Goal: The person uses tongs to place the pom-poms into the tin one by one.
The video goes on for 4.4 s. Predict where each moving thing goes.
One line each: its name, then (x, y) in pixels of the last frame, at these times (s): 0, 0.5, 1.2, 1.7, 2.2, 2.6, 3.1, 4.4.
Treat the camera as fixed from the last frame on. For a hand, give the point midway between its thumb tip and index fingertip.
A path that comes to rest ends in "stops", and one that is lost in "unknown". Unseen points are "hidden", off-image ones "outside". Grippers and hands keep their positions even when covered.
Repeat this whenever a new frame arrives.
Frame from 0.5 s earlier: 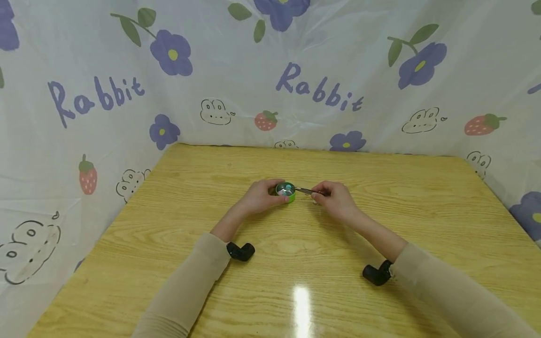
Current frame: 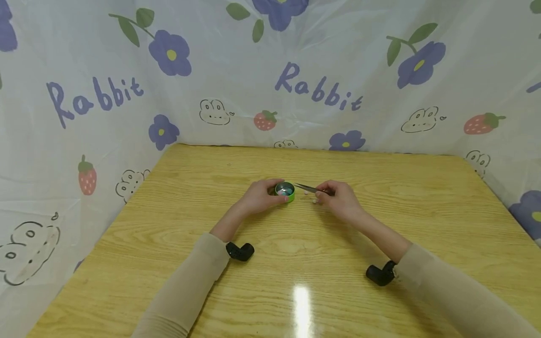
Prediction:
metal tweezers: (314, 190) (325, 188) (339, 191) (338, 193) (338, 194) (338, 194) (338, 193) (318, 186)
white pom-pom: (320, 190) (320, 190) (320, 190) (320, 190) (321, 191) (322, 191) (322, 190) (300, 184)
right hand: (308, 192) (321, 191) (334, 193) (334, 195) (333, 196) (333, 196) (334, 195) (315, 189)

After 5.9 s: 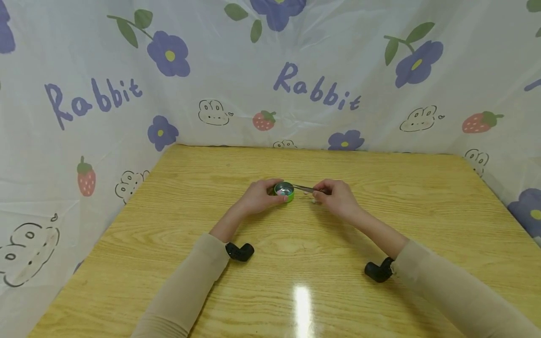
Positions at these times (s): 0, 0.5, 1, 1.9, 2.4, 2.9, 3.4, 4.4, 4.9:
metal tweezers: (309, 189) (314, 190) (330, 191) (342, 200) (340, 201) (338, 201) (339, 199) (330, 192) (321, 189)
purple pom-pom: (320, 200) (320, 200) (320, 200) (320, 200) (320, 200) (319, 199) (320, 198) (311, 190) (302, 187)
right hand: (306, 192) (310, 193) (325, 194) (336, 200) (335, 202) (335, 203) (336, 201) (327, 195) (317, 193)

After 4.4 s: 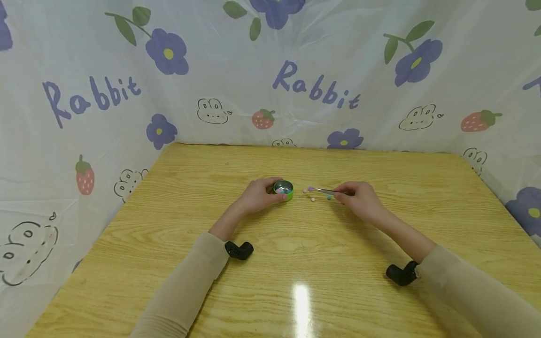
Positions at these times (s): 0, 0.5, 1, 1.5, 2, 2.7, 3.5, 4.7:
metal tweezers: (329, 191) (320, 188) (309, 188) (308, 186) (305, 186) (304, 183) (310, 185) (341, 194)
purple pom-pom: (310, 189) (301, 186) (291, 185) (289, 183) (286, 183) (286, 181) (283, 187) (283, 187)
right hand: (326, 194) (317, 191) (307, 190) (304, 188) (301, 188) (301, 186) (305, 187) (336, 195)

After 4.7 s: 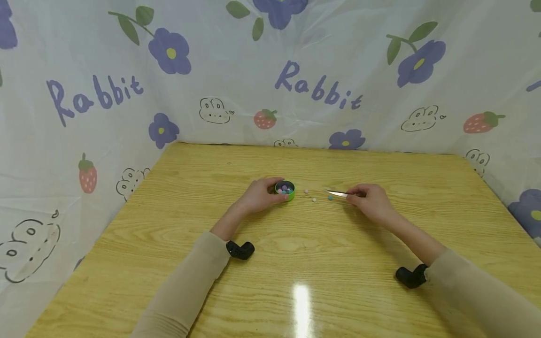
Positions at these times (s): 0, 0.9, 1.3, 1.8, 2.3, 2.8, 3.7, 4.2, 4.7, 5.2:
metal tweezers: (342, 194) (349, 200) (349, 201) (349, 201) (348, 197) (332, 190) (310, 189) (308, 188) (312, 189) (318, 189)
teal pom-pom: (330, 198) (330, 198) (330, 199) (331, 199) (330, 195) (314, 188) (292, 186) (290, 190) hidden hidden
right hand: (337, 195) (347, 202) (345, 202) (345, 202) (344, 199) (328, 193) (307, 191) (305, 191) (307, 191) (313, 193)

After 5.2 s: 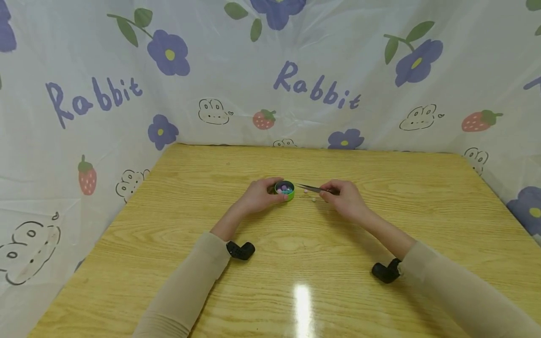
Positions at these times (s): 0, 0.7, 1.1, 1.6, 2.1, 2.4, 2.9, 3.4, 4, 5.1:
metal tweezers: (317, 189) (330, 193) (337, 198) (334, 200) (333, 201) (333, 201) (332, 201) (333, 200) (323, 191) (306, 189)
cream pom-pom: (314, 198) (314, 198) (314, 198) (314, 198) (314, 198) (314, 199) (314, 199) (314, 198) (304, 188) (287, 186)
right hand: (312, 192) (326, 195) (331, 200) (330, 202) (329, 202) (329, 202) (328, 203) (329, 202) (320, 194) (302, 191)

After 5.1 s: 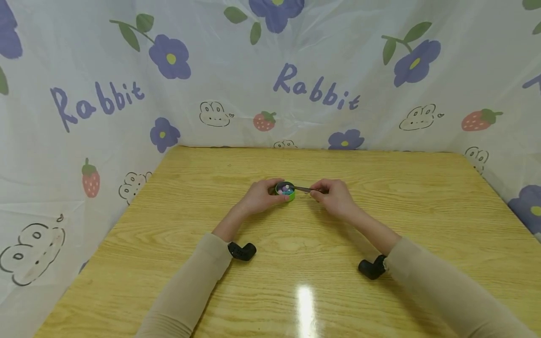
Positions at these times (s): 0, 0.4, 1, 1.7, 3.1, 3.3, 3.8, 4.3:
metal tweezers: (306, 190) (307, 188) (306, 188) (317, 186) (322, 194) (322, 194) (322, 188) (318, 186)
right hand: (303, 192) (303, 191) (303, 191) (312, 189) (318, 195) (318, 195) (318, 190) (314, 189)

